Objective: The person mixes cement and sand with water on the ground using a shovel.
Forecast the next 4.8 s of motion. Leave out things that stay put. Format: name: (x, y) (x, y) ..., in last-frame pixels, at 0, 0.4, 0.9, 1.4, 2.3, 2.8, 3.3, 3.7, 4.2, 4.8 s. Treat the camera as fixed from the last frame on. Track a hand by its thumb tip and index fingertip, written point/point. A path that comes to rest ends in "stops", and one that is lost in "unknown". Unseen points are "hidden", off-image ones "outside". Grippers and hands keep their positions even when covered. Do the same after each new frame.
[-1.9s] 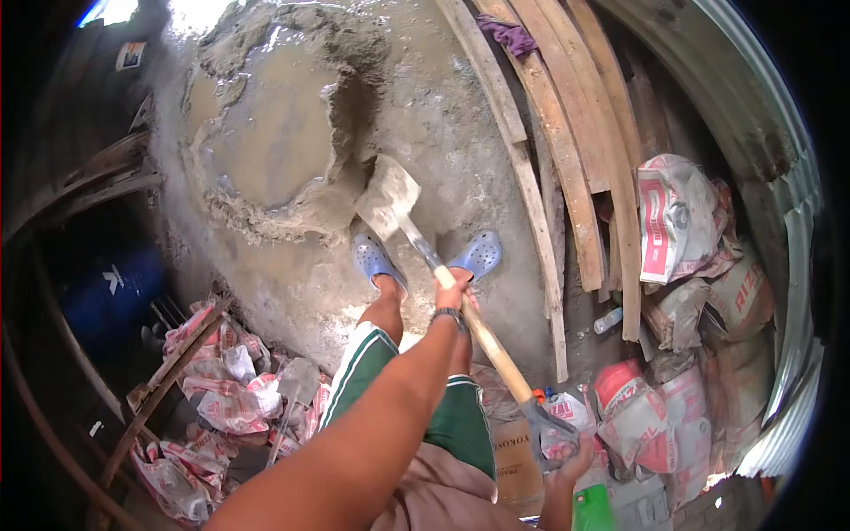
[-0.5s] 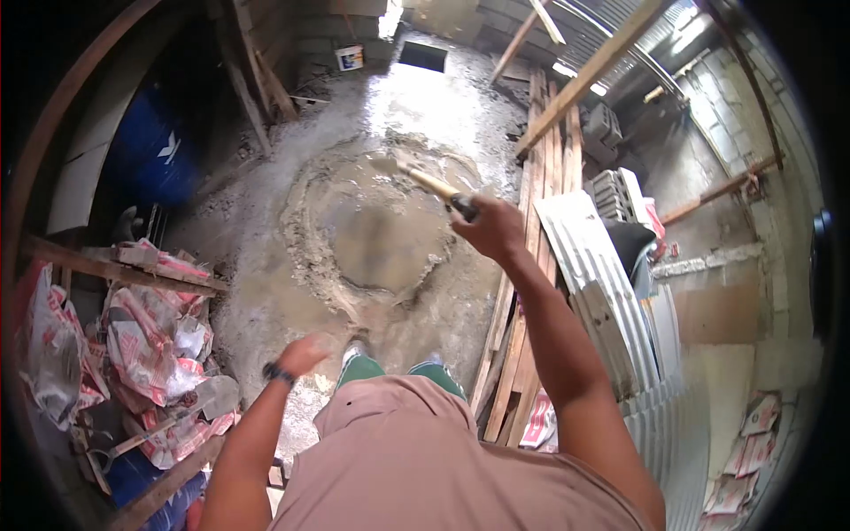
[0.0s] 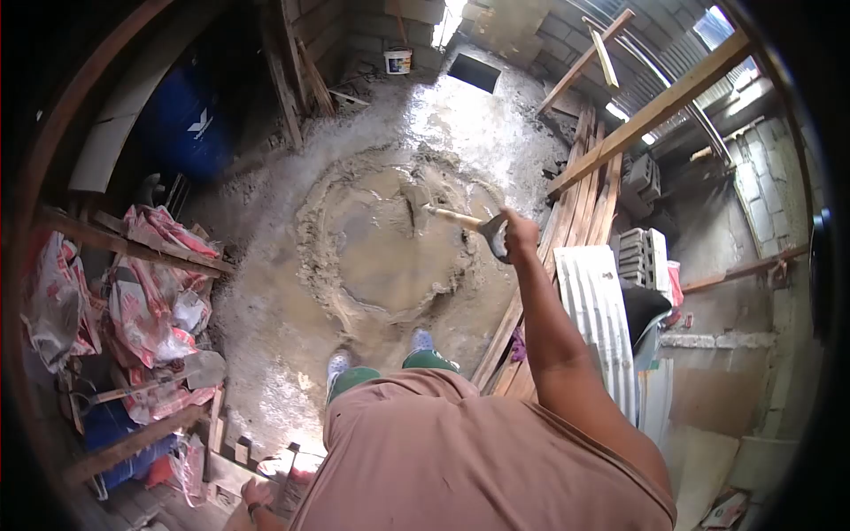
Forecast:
wooden-handled shovel with black grip: (458, 219) (510, 191) (457, 197) (413, 223) (347, 215) (345, 221) (351, 218) (363, 213) (359, 214) (363, 225)
left hand: (250, 475)/(254, 477) (323, 416)/(315, 407) (356, 475)/(353, 474) (244, 402)/(245, 400) unknown
right hand: (503, 209)/(506, 225) (582, 179)/(582, 189) (460, 231)/(462, 225) (433, 263)/(436, 257) (380, 204)/(384, 208) (382, 203)/(390, 204) (368, 232)/(384, 227) (371, 215)/(392, 215) (366, 235)/(384, 234) (373, 245)/(393, 243)

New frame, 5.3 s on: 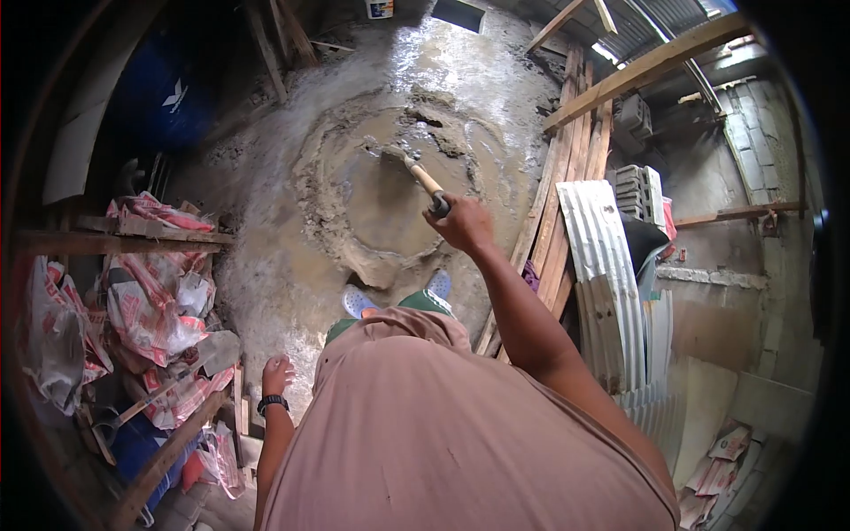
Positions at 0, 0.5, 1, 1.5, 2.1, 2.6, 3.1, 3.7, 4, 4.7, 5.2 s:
wooden-handled shovel with black grip: (418, 174) (428, 183) (530, 211) (611, 303) (591, 307) (614, 319) (611, 310) (612, 312) (609, 311) (597, 295) (572, 289)
left hand: (287, 357)/(286, 357) (278, 332)/(278, 331) (295, 388)/(293, 386) (373, 382)/(368, 379) (392, 418)/(385, 415) (388, 408)/(381, 405) (631, 450)/(615, 439) (655, 486)/(644, 496) (666, 496)/(650, 503) (417, 382)/(402, 374) (340, 352)/(334, 352)
right hand: (429, 214)/(443, 208) (423, 239)/(434, 230) (580, 222)/(580, 222) (640, 326)/(639, 322) (608, 326)/(609, 325) (631, 335)/(630, 335) (627, 313)/(627, 316) (628, 315)/(626, 318) (625, 313)/(624, 315) (617, 293)/(616, 295) (598, 285)/(598, 291)

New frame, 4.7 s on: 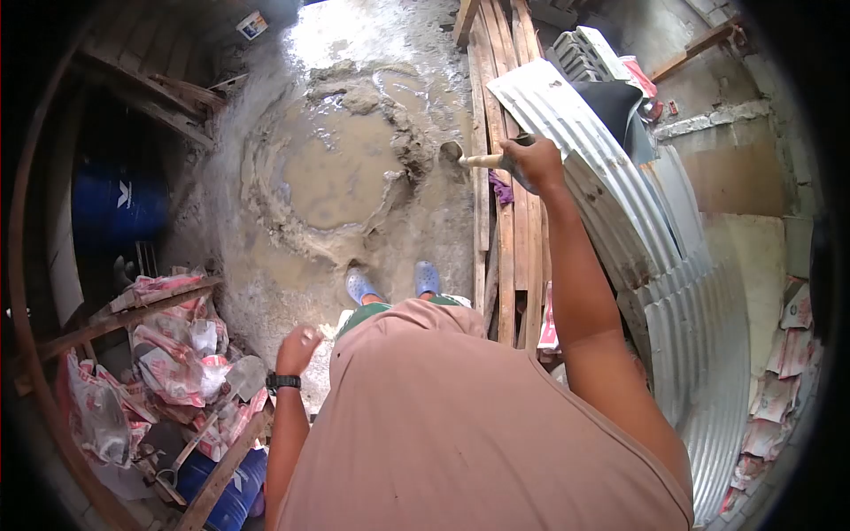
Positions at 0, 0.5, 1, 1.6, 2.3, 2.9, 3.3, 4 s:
wooden-handled shovel with black grip: (482, 161) (435, 169) (430, 173) (424, 170) stops
left hand: (320, 337)/(309, 333) (275, 332)/(274, 333) (273, 337)/(271, 337) (266, 315)/(267, 314) (272, 328)/(272, 329) stops
right hand: (506, 145)/(517, 149) (460, 146)/(477, 154) (455, 154)/(472, 164) (446, 148)/(464, 154) stops

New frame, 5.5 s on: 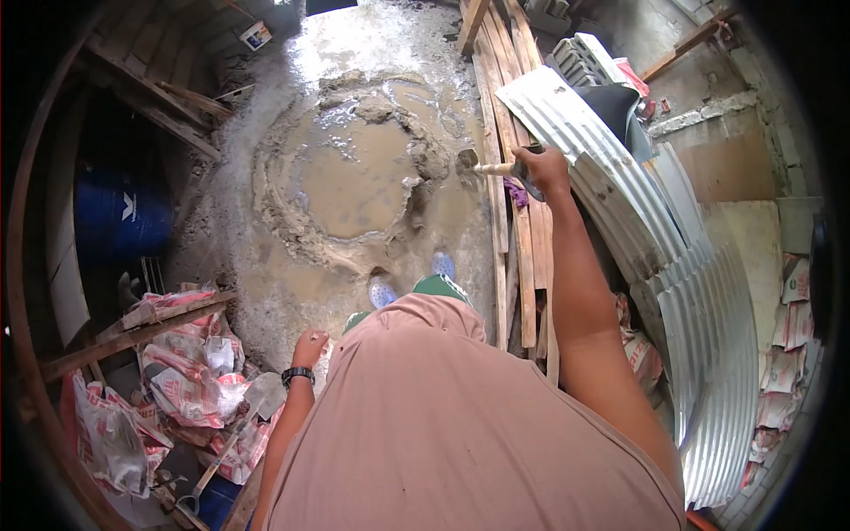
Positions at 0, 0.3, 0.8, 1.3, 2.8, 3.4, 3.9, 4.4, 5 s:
wooden-handled shovel with black grip: (494, 169) (493, 169) (480, 174) (509, 180) (569, 186) stops
left hand: (327, 334)/(325, 335) (328, 334)/(326, 335) (418, 318)/(439, 341) (725, 493)/(765, 433) (412, 372)/(407, 373) (421, 375)/(414, 376) (423, 371)/(416, 371) stops
right hand: (517, 151)/(530, 160) (517, 151)/(529, 159) (507, 152)/(519, 158) (533, 156)/(539, 164) (575, 173)/(576, 175) (583, 170)/(585, 173) stops

